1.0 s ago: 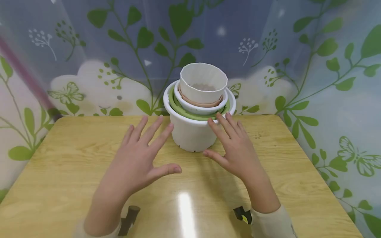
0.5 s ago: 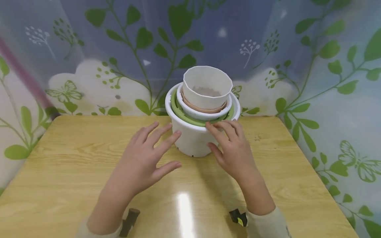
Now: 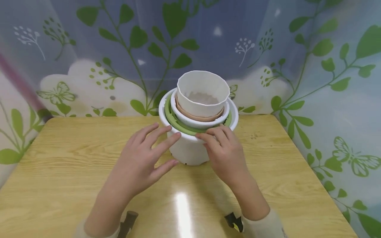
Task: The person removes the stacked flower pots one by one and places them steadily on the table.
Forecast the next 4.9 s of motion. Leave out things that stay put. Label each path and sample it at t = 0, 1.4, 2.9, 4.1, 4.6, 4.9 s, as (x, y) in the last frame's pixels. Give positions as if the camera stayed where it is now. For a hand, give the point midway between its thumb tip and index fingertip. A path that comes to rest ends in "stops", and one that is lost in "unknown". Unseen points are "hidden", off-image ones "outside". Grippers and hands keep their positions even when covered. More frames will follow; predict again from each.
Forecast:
small cream faceted flower pot: (202, 95) (194, 110) (222, 103) (265, 101) (260, 107) (258, 113)
orange faceted flower pot: (200, 117) (195, 130) stops
medium white round flower pot: (199, 124) (192, 130) stops
large white pot with nested green pots: (196, 131) (189, 144) (191, 147) stops
left hand: (180, 148) (184, 160) (183, 159) (177, 163) stops
right hand: (201, 137) (200, 135) (237, 133) (262, 116) (256, 115) (252, 118)

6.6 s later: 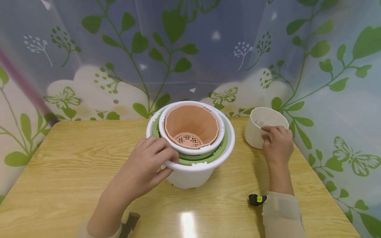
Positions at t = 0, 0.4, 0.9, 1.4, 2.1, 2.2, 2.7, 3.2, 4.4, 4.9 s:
small cream faceted flower pot: (265, 128) (272, 128) (278, 129) stops
right hand: (261, 130) (267, 131) (272, 131) (272, 130) (271, 128) (270, 125) (243, 119) (211, 137) (197, 147) (197, 146)

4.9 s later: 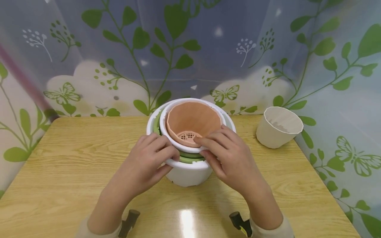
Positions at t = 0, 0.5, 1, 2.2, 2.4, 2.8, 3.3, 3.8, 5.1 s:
orange faceted flower pot: (194, 124) (198, 118) (200, 117) (202, 115) (205, 114) (212, 109) (220, 105) (224, 104) (243, 96)
right hand: (198, 145) (201, 145) (205, 140) (216, 135) (218, 134) (225, 133) (232, 131) (238, 131) (255, 124)

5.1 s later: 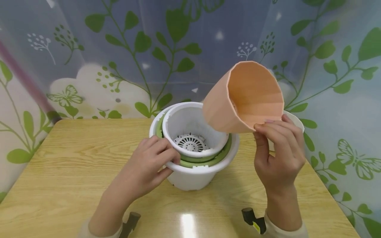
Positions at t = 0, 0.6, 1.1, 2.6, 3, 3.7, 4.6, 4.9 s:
orange faceted flower pot: (243, 99) (257, 94) (263, 97) (250, 118) (248, 121) (248, 123) (246, 127) (246, 128)
right hand: (255, 127) (261, 120) (264, 117) (252, 122) (250, 125) (249, 126) (246, 130) (245, 131)

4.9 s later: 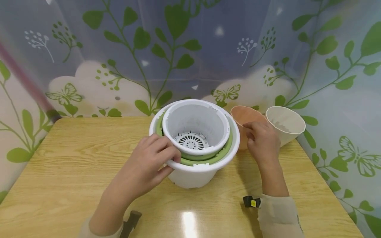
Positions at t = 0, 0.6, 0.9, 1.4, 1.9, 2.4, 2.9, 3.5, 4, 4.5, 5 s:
right hand: (246, 128) (243, 132) (241, 130) (234, 123) (213, 142) (206, 145) (205, 144) (202, 143) (201, 141) (201, 142) (206, 139)

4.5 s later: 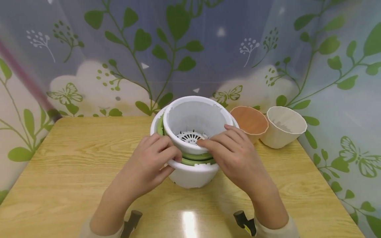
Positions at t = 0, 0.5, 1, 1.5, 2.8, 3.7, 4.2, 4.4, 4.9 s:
medium white round flower pot: (198, 125) (199, 124) (203, 120) (206, 118) (237, 95) (245, 90) (250, 89) (252, 89) (257, 88)
right hand: (204, 143) (210, 141) (215, 138) (220, 137) (251, 128) (260, 123) (263, 122) (264, 121) (268, 120)

